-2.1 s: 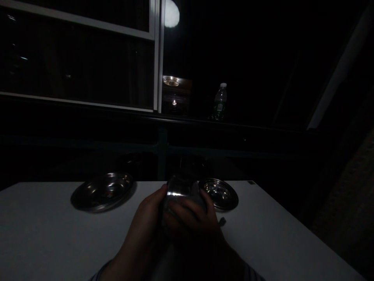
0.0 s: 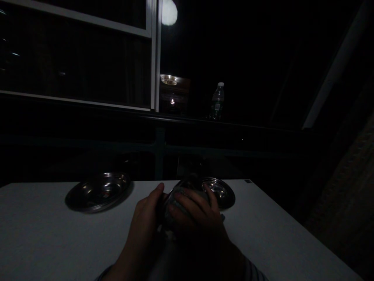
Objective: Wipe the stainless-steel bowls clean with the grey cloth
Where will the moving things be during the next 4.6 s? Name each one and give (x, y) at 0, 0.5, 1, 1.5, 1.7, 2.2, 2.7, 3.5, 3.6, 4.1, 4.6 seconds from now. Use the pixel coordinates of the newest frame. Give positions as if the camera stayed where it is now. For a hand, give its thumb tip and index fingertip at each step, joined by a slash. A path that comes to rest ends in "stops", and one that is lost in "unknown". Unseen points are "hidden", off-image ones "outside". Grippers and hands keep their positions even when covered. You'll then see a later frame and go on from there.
stainless-steel bowl: (180, 199) (180, 200) (178, 210) (181, 198) (180, 208) (180, 207) (178, 198) (179, 213) (177, 208) (178, 200) (176, 200)
grey cloth: (182, 201) (184, 202) (199, 186) (183, 204) (192, 187) (188, 192) (181, 199) (193, 189) (182, 197) (185, 203) (174, 203)
left hand: (166, 184)/(169, 203) (168, 185)/(173, 186) (167, 185)/(174, 186) (170, 183)/(175, 192) (176, 186)/(179, 200) (181, 191)/(183, 192) (164, 185)/(172, 194) (166, 184)/(176, 200) (165, 183)/(174, 198) (166, 185)/(173, 200) (163, 185)/(173, 197)
right hand: (178, 218)/(171, 206) (169, 230)/(161, 220) (203, 194)/(196, 180) (172, 229)/(161, 220) (196, 201)/(189, 186) (187, 209)/(180, 194) (170, 225)/(161, 215) (194, 199)/(189, 186) (178, 216)/(173, 202) (172, 227)/(162, 213) (173, 227)/(166, 209)

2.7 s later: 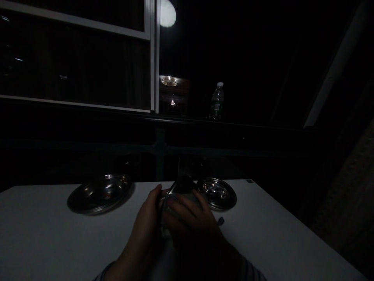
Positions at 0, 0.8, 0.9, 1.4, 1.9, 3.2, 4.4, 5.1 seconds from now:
stainless-steel bowl: (178, 199) (179, 214) (177, 209) (178, 201) (176, 201) (175, 215) (176, 209) (172, 207)
grey cloth: (181, 201) (193, 190) (181, 198) (185, 204) (174, 204) (183, 193) (184, 191) (173, 204)
left hand: (164, 187)/(172, 195) (166, 185)/(176, 202) (165, 185)/(174, 199) (166, 186)/(173, 201) (162, 186)/(173, 198) (169, 189)/(174, 200) (178, 190)/(187, 191) (169, 190)/(176, 195)
right hand: (170, 227)/(161, 216) (194, 200)/(189, 187) (178, 218)/(173, 204) (172, 228)/(162, 214) (173, 228)/(166, 210) (182, 215)/(175, 199) (186, 210)/(181, 191) (175, 224)/(169, 206)

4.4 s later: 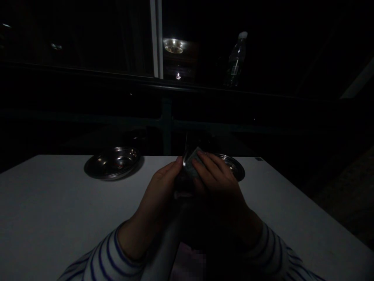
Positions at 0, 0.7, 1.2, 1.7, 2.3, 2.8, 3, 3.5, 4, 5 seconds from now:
stainless-steel bowl: (185, 176) (180, 175) (186, 180) (185, 180) (184, 179) (184, 180) (186, 178) (183, 178) (185, 180) (189, 184)
grey cloth: (193, 161) (181, 172) (191, 165) (191, 167) (184, 172) (184, 173) (188, 173) (188, 170) (185, 175) (197, 169)
left hand: (186, 159)/(195, 161) (177, 160)/(184, 164) (179, 159)/(186, 172) unknown
right hand: (195, 178)/(190, 161) (184, 190)/(177, 175) (193, 178)/(188, 163) (194, 178)/(190, 162) (188, 186)/(182, 169) (190, 184)/(185, 167) (187, 187)/(181, 171) (189, 187)/(183, 170) (189, 185)/(186, 168) (199, 176)/(192, 163)

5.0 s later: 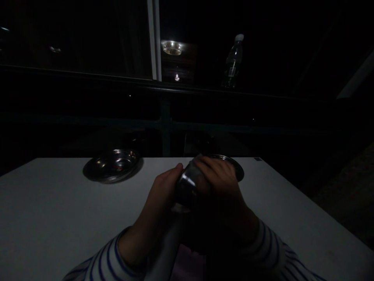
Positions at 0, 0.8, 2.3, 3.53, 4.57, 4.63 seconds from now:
stainless-steel bowl: (188, 186) (186, 182) (187, 184) (183, 179) (188, 185) (186, 182)
grey cloth: (196, 170) (185, 179) (199, 161) (188, 171) (199, 162) (192, 168)
left hand: (185, 163)/(188, 177) (180, 164)/(188, 170) (180, 161)/(187, 165) (177, 159)/(180, 177) (182, 163)/(190, 170) (179, 162)/(188, 168)
right hand: (198, 177)/(191, 165) (184, 191)/(178, 176) (201, 176)/(195, 162) (187, 189)/(182, 173) (200, 175)/(194, 161) (189, 184)/(184, 170)

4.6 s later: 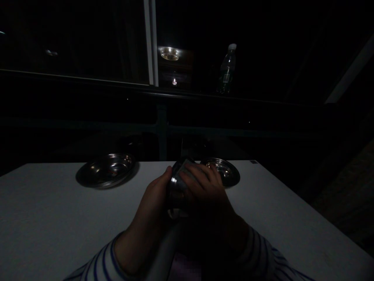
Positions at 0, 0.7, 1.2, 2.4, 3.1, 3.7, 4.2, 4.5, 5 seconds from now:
stainless-steel bowl: (181, 187) (182, 174) (178, 186) (173, 186) (174, 182) (170, 188) (172, 181) (172, 185) (172, 188)
grey cloth: (187, 173) (183, 176) (186, 170) (181, 176) (189, 166) (177, 176) (187, 169) (185, 169) (178, 177)
left hand: (175, 168)/(184, 173) (178, 165)/(184, 173) (173, 162)/(173, 179) (168, 158)/(165, 182) (170, 159)/(169, 179) (165, 162)/(163, 181) (156, 156)/(157, 168) (160, 159)/(161, 165) (169, 161)/(173, 167)
right hand: (184, 190)/(179, 175) (180, 194)/(173, 180) (191, 189)/(183, 176) (189, 195)/(178, 183) (195, 187)/(185, 172) (189, 197)/(176, 186) (194, 191)/(184, 178) (193, 192)/(182, 179) (188, 197)/(179, 184)

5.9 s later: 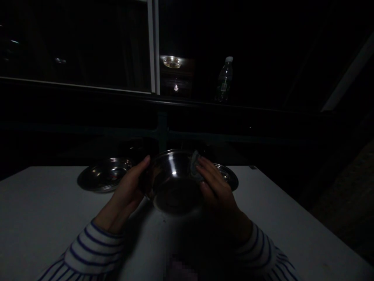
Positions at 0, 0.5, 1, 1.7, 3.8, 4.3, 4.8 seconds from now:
stainless-steel bowl: (175, 181) (174, 176) (181, 190) (182, 181) (163, 169) (168, 171) (173, 173)
grey cloth: (196, 166) (199, 163) (191, 173) (207, 162) (182, 182) (178, 187) (175, 188)
left hand: (154, 159)/(158, 163) (147, 157)/(153, 157) (165, 166)/(172, 168) (158, 165)/(166, 162) (141, 156)/(149, 152) unknown
right hand: (202, 184)/(192, 169) (204, 183)/(199, 162) (202, 187)/(189, 170) (216, 173)/(209, 152) (183, 203)/(171, 198) (172, 215)/(161, 205) (171, 214)/(159, 206)

